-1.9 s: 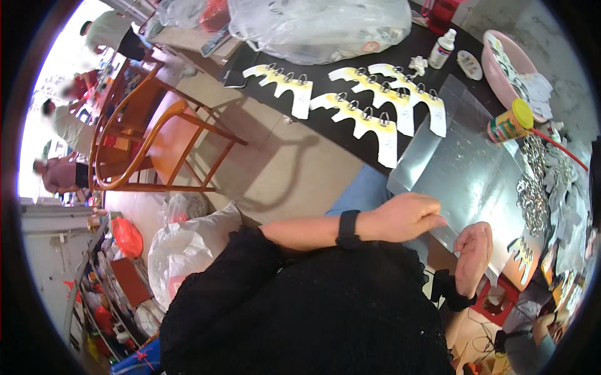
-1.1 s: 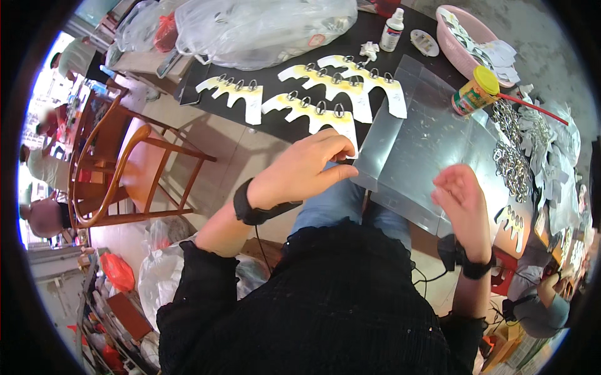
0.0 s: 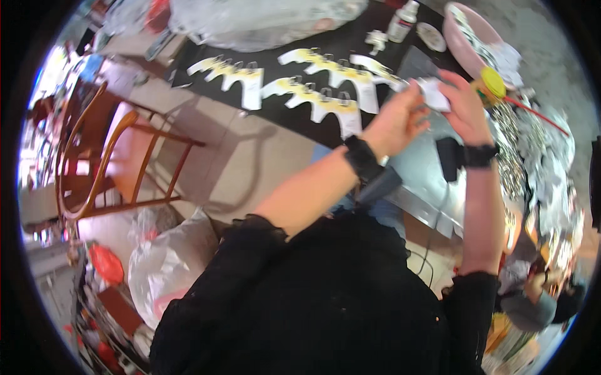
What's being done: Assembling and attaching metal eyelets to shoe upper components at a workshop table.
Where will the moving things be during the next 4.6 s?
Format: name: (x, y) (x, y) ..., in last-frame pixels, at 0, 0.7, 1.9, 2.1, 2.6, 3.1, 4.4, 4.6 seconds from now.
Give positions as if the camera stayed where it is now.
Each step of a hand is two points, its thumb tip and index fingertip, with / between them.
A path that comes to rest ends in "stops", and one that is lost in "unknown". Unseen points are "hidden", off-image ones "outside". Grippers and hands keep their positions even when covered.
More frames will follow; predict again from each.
white shoe upper piece with metal rings: (402, 85) (437, 107) (421, 177) (416, 176) (419, 178) (418, 171) stops
left hand: (411, 80)/(425, 92) (455, 110)/(452, 110) (420, 184)/(427, 176) (414, 184)/(421, 178) (414, 186)/(421, 180) (412, 181)/(420, 172) (421, 180)/(427, 176) (425, 184)/(429, 180)
right hand: (438, 91)/(436, 76) (459, 144)/(461, 125) (441, 194)/(435, 182) (433, 196)/(429, 185) (435, 197)/(433, 186) (437, 190)/(431, 180) (427, 204)/(434, 181) (425, 207)/(433, 182)

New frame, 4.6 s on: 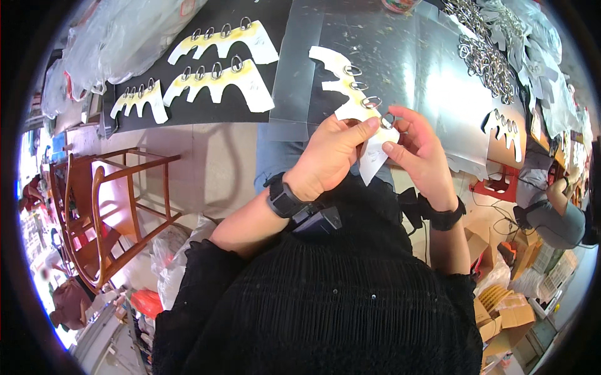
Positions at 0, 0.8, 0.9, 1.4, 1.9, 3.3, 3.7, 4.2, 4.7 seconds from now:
white shoe upper piece with metal rings: (360, 107) (352, 105) (350, 106) (347, 103) (343, 102) (380, 90) stops
small white spray bottle: outside outside outside outside outside outside outside outside (385, 120)
left hand: (374, 117)/(381, 110) (381, 128)/(380, 113) (380, 127)/(378, 108) (380, 127)/(378, 108) (375, 126)/(374, 106) outside outside outside (405, 121)/(406, 70)
right hand: (385, 146)/(391, 111) (390, 132)/(394, 123) (390, 131)/(393, 123) (389, 126)/(391, 123) (386, 125)/(385, 126) (446, 62)/(432, 64) (433, 86)/(421, 80) (447, 112)/(438, 106) (475, 105)/(450, 81)

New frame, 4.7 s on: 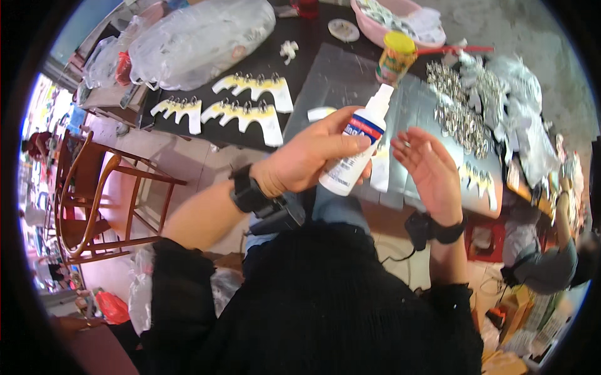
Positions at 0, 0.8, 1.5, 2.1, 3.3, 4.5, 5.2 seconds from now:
small white spray bottle: (355, 146) (381, 240) (408, 234) (406, 243) (411, 253) (405, 249) (404, 246)
left hand: (364, 141)/(374, 118) (393, 239)/(407, 211) (411, 244)/(429, 213) (405, 254)/(432, 230) (403, 257)/(425, 245) (399, 256)/(419, 239) (401, 251)/(417, 237)
right hand: (429, 143)/(411, 129) (419, 239)/(418, 220) (432, 240)/(431, 224) (433, 241)/(426, 232) (424, 250)/(423, 244) (423, 245)/(420, 240) (427, 247)/(423, 244)

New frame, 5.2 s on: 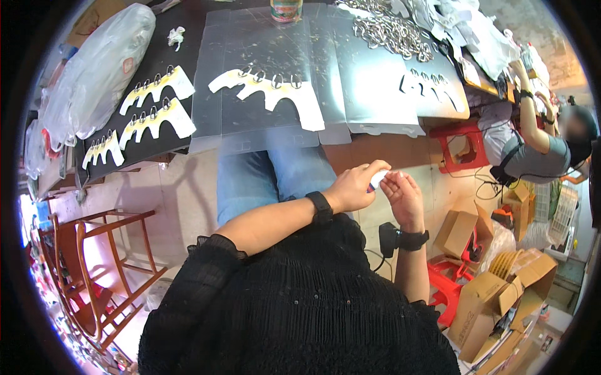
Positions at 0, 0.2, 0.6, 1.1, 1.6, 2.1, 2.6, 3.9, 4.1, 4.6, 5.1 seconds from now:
small white spray bottle: (374, 183) (376, 180) (381, 183) (379, 183) (382, 175) (388, 198) (377, 197) (377, 205) stops
left hand: (372, 189)/(384, 168) (373, 190)/(383, 166) (375, 194)/(389, 171) (376, 191)/(388, 166) (378, 189)/(385, 150) (365, 153)/(377, 157) (359, 151)/(373, 161) (366, 153)/(377, 169) (369, 155)/(378, 172) stops
right hand: (400, 175)/(395, 173) (400, 174)/(396, 173) (399, 174)/(397, 177) (394, 175)/(391, 172) (386, 175)/(378, 166) (402, 177)/(401, 162) (376, 177)/(385, 166) (376, 185)/(384, 176) (378, 185)/(387, 174) (378, 186)/(388, 174) (374, 190)/(384, 175)

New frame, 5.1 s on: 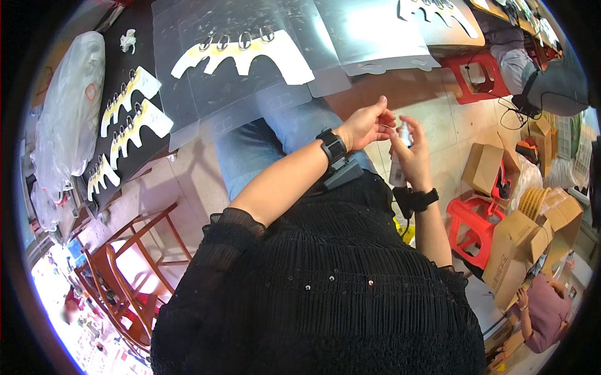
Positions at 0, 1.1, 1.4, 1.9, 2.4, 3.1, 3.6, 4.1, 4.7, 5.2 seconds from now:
small white spray bottle: (399, 155) (420, 158) (430, 160) (402, 155) (405, 150) (409, 155) (414, 154) (534, 97) (128, 14) (137, 21)
left hand: (382, 97)/(393, 119) (380, 94)/(392, 118) (378, 95)/(394, 118) (379, 94)/(395, 117) (378, 96)/(390, 119) (397, 122)/(403, 114) (401, 122)/(405, 116) (400, 139)/(391, 119) (358, 137)/(355, 124) (357, 125)/(356, 118)
right hand: (391, 136)/(401, 117) (441, 142)/(425, 112) (450, 142)/(430, 113) (393, 141)/(402, 119) (397, 135)/(408, 114) (403, 139)/(416, 119) (406, 140)/(419, 119) (561, 104)/(561, 60) (128, 15)/outside (123, 4)/outside

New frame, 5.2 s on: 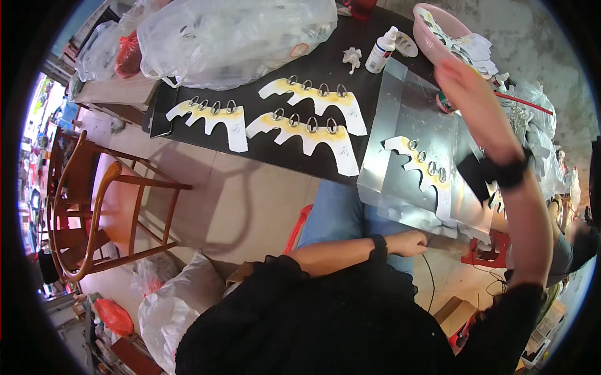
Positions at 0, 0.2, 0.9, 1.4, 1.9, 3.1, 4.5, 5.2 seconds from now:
left hand: (423, 253)/(421, 247) (446, 233)/(446, 242) (457, 237)/(447, 238) (439, 231)/(445, 240) (438, 235)/(443, 242) (454, 238)/(454, 249) (443, 237)/(442, 246) (451, 251)/(452, 255)
right hand: (440, 75)/(441, 62) (489, 222)/(484, 206) (448, 246)/(443, 235) (447, 238)/(438, 235) (447, 241)/(440, 234) (450, 260)/(449, 251) (437, 254)/(434, 245) (448, 255)/(444, 250)

